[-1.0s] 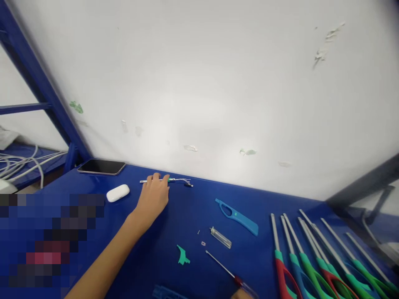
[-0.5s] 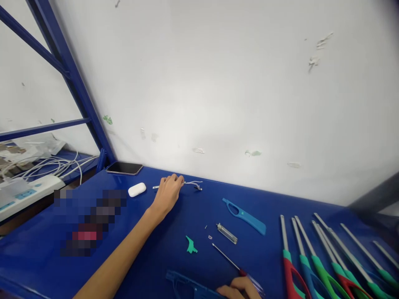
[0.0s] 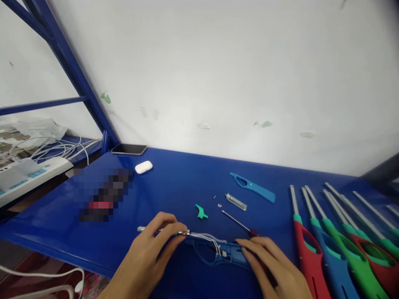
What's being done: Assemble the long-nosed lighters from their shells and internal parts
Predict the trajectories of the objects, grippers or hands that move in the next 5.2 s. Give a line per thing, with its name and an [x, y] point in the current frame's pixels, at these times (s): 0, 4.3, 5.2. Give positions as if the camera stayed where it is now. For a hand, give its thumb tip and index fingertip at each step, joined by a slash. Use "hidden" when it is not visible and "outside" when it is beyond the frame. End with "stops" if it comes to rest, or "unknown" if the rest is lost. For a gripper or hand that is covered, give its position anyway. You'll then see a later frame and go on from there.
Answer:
metal nozzle tube with green collar and wires: [181, 233] [189, 238] [188, 238]
left hand: [180, 228]/[186, 228] [197, 237]/[199, 253] [195, 235]/[205, 242]

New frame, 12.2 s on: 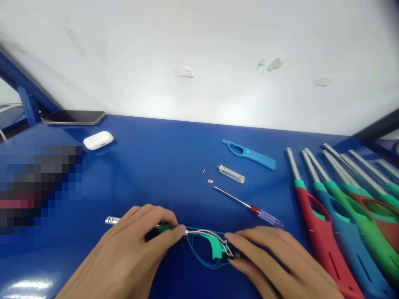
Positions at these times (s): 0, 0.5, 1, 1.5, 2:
metal nozzle tube with green collar and wires: [167, 228] [168, 232] [168, 233] [164, 233] [162, 235]
blue open lighter shell half: [223, 252] [230, 248] stops
clear gas tank: [231, 174] [231, 174] [226, 171] [216, 174] [216, 171]
left hand: [155, 234]/[183, 235] [164, 227]/[175, 241] [149, 215]/[175, 215] [147, 206]/[162, 216] [151, 200]/[167, 207]

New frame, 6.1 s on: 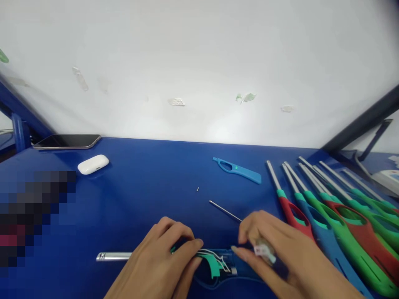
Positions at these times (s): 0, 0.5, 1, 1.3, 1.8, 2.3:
blue open lighter shell half: [228, 265] [225, 267] [221, 268] [216, 276] [223, 272] hidden
clear gas tank: [263, 248] [254, 268] [244, 288] outside [247, 278] [250, 280]
small white valve lever: [259, 251] hidden hidden hidden [240, 289] [245, 292]
left hand: [205, 243]/[208, 240] [186, 250]/[204, 261] [176, 253]/[195, 268] [179, 253]/[192, 270] [191, 254]/[196, 271] unknown

